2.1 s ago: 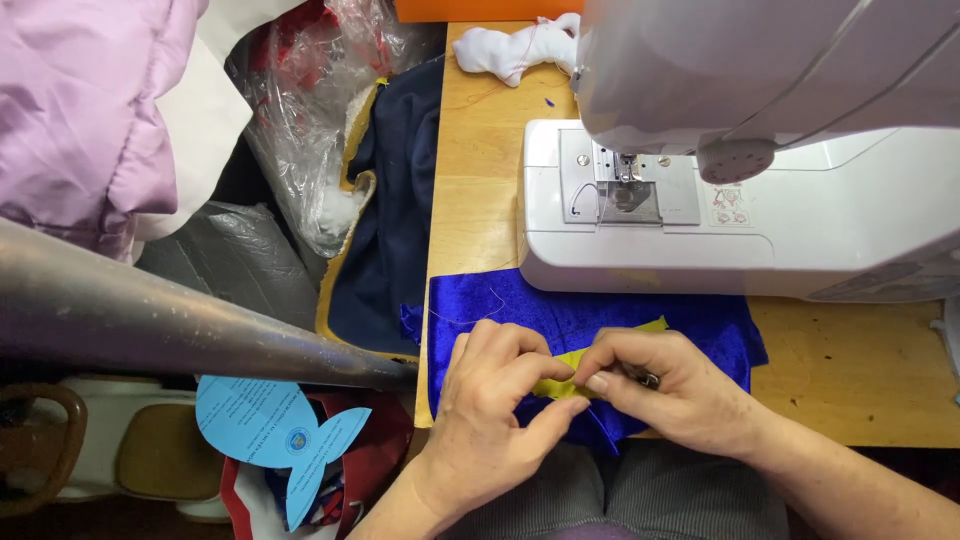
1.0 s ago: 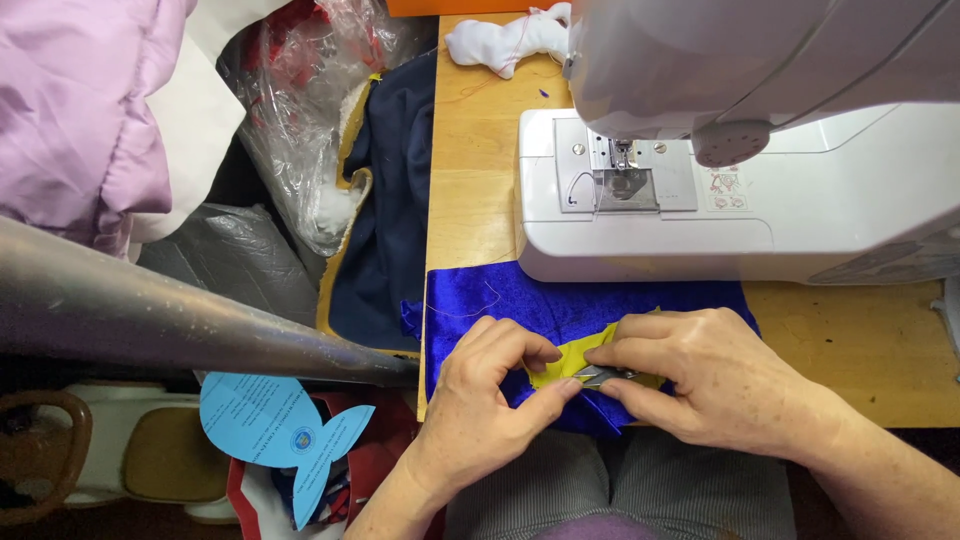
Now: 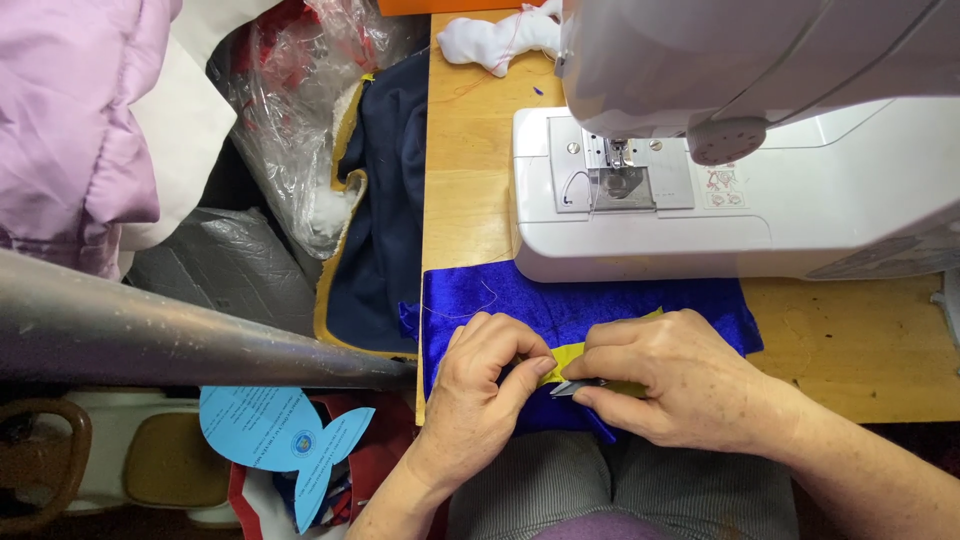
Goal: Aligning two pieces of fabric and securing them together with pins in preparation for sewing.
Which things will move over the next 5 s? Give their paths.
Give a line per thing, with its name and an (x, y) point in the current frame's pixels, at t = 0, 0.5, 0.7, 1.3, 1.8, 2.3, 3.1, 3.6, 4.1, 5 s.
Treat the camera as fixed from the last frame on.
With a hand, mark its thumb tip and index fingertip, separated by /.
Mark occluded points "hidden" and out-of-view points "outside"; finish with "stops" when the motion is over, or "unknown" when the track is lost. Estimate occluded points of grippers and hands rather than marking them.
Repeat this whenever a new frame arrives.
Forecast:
blue velvet fabric: (570, 318) (566, 316) (566, 316) (574, 321) (577, 324) (579, 324) (580, 323) (578, 323) (580, 324) (596, 360)
yellow fabric piece: (567, 360) (563, 352) (560, 361) (590, 372) (591, 377) (592, 377) (591, 377) (589, 378) (590, 379) hidden
black thread snips: (576, 387) (572, 373) (572, 383) (652, 433) (659, 430) (658, 430) (657, 428) (654, 427) (659, 428) (672, 349)
left hand: (548, 358)/(541, 370) (550, 359)/(543, 372) (542, 356)/(538, 369) (536, 436)/(545, 425) (518, 417)/(488, 416) (525, 399)/(517, 400) (507, 394)/(501, 401) (474, 403)/(470, 410) (553, 506)/(516, 463) (585, 396)/(559, 384)
right hand: (582, 390)/(563, 384) (577, 380)/(551, 374) (575, 388)/(566, 386) (653, 416)/(643, 409) (666, 407)/(659, 408) (665, 407)/(657, 405) (670, 410)/(657, 405) (666, 410)/(655, 406) (674, 415)/(658, 410) (626, 341)/(636, 341)

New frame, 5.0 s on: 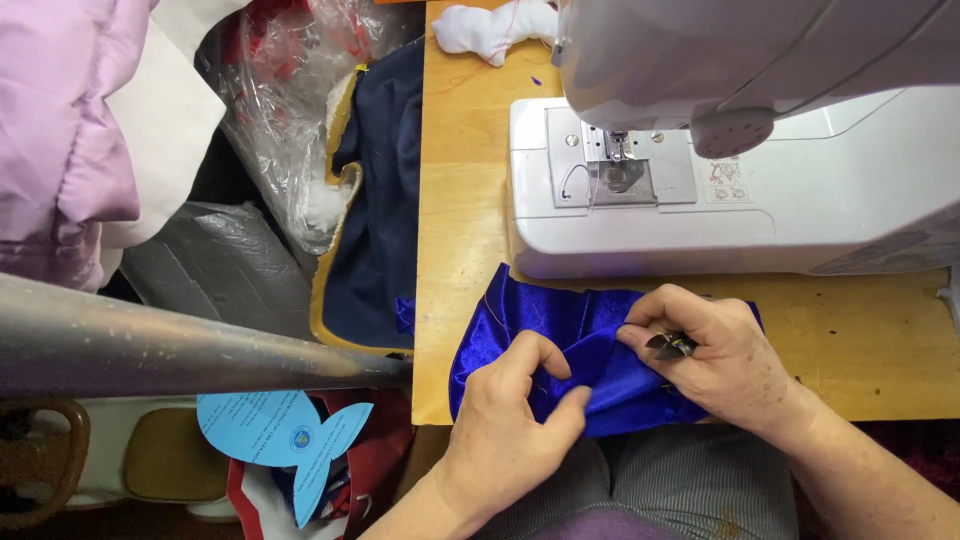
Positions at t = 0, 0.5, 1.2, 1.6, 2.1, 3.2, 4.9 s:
blue velvet fabric: (594, 357) (604, 355) (609, 323) (600, 341) (595, 326) (643, 350) (620, 365)
yellow fabric piece: hidden hidden (663, 330) hidden hidden (676, 372) (618, 423)
black thread snips: (672, 345) (667, 339) (623, 439) (662, 387) (616, 420) (878, 304) (900, 303)
left hand: (583, 393)/(557, 381) (574, 389)/(573, 381) (562, 362)/(578, 344) (556, 360)/(571, 349) (558, 361)/(567, 351) (574, 423)/(598, 374) (541, 469)/(570, 477)
right hand: (625, 337)/(635, 337) (624, 330)/(638, 327) (576, 391)/(581, 371) (624, 355)/(628, 370) (597, 374)/(599, 385) (885, 319)/(900, 285) unknown

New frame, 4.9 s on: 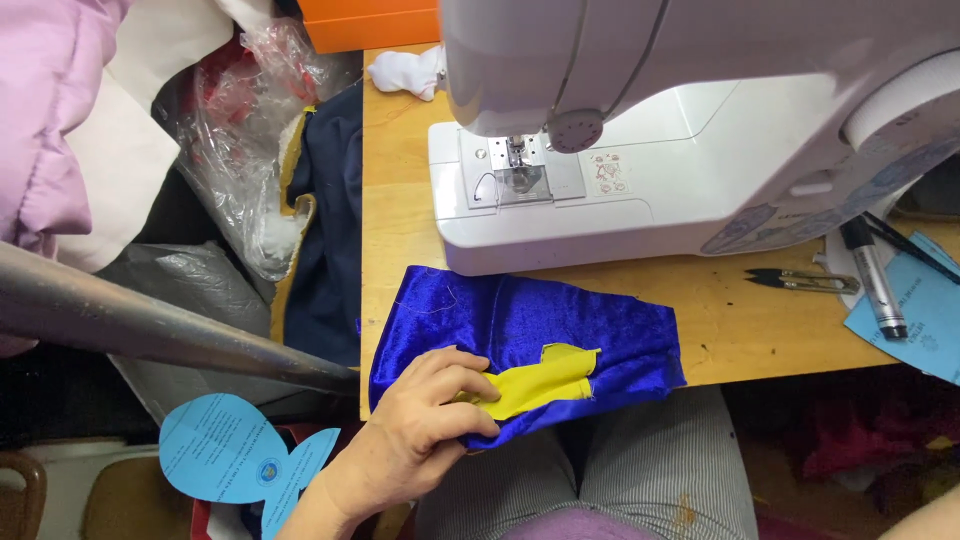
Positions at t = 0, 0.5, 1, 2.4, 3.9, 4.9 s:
blue velvet fabric: (528, 330) (502, 320) (492, 312) (474, 320) (454, 294) (454, 294)
yellow fabric piece: (534, 382) (524, 374) (529, 375) (535, 388) (485, 353) (477, 363)
left hand: (471, 432)/(493, 432) (477, 396)/(470, 356) (469, 357)/(450, 345) (442, 397)/(441, 406) (406, 344)/(402, 352) (385, 365)/(377, 368)

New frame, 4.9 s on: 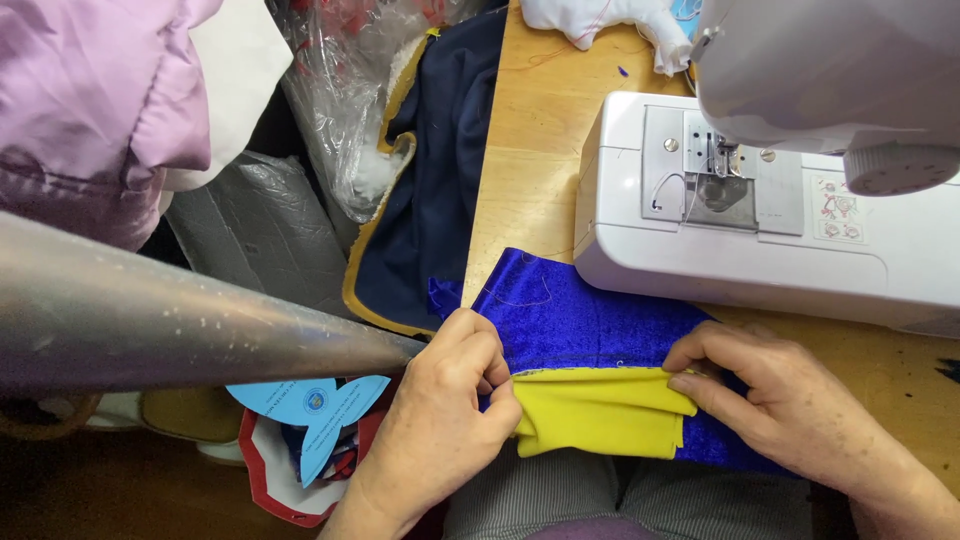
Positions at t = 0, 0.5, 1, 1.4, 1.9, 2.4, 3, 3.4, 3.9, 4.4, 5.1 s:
blue velvet fabric: (603, 339) (603, 339) (551, 354) (575, 373) (621, 370) (619, 340) (609, 334) (598, 346) stops
yellow fabric piece: (600, 411) (591, 408) (581, 420) (594, 438) (600, 429) (610, 409) (605, 396) (606, 404) (607, 413) (598, 395) (595, 392)
left hand: (493, 388)/(489, 394) (508, 363)/(508, 374) (496, 480)/(458, 441) (584, 456)/(535, 408) (584, 436)/(576, 357) (599, 415)/(550, 360) (572, 393)/(544, 350) (556, 396)/(558, 402) (551, 397)/(546, 404) (565, 393)/(553, 387) (599, 411)/(569, 363)
right hand: (679, 377)/(671, 381) (655, 391)/(647, 380) (626, 423)/(598, 393) (645, 459)/(623, 424) (686, 458)/(729, 409) (662, 398)/(654, 335) (688, 383)/(674, 358) (634, 398)/(641, 350) (647, 427)/(657, 424) (658, 418)/(640, 407) (649, 408)/(661, 385)

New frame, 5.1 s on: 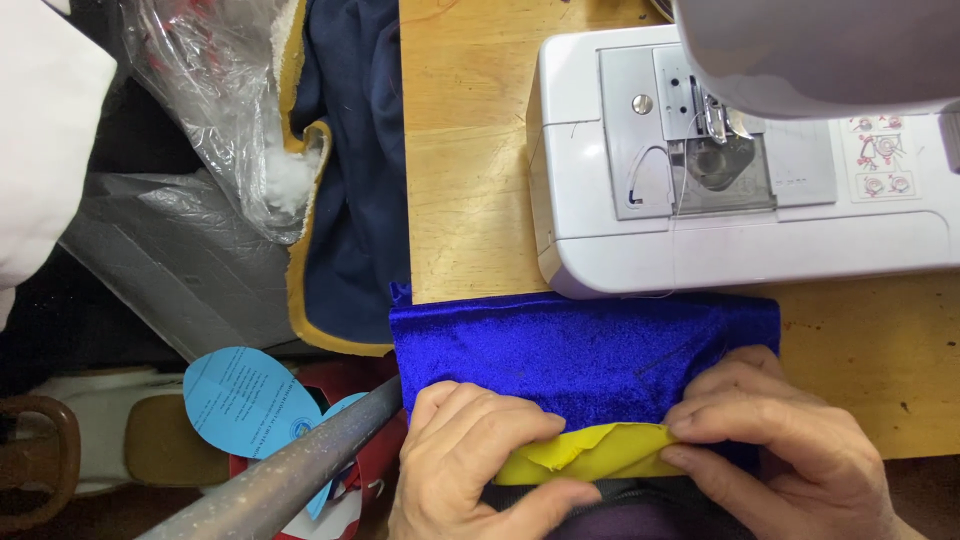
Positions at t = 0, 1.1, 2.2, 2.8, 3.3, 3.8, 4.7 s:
yellow fabric piece: (594, 453) (611, 455) (611, 464) (614, 457) (604, 464) (606, 453) (591, 429)
left hand: (603, 490)/(555, 428) (555, 449)/(561, 443) (555, 451)/(561, 449) (563, 445)/(561, 439) (567, 456)/(536, 467) (565, 454)/(531, 465) (515, 385)/(502, 397)
right hand: (665, 454)/(676, 425) (671, 461)/(665, 425) (679, 457)/(673, 437) (670, 454)/(658, 421) (657, 450)/(671, 444) (650, 439)/(658, 436) (650, 388)/(650, 392)

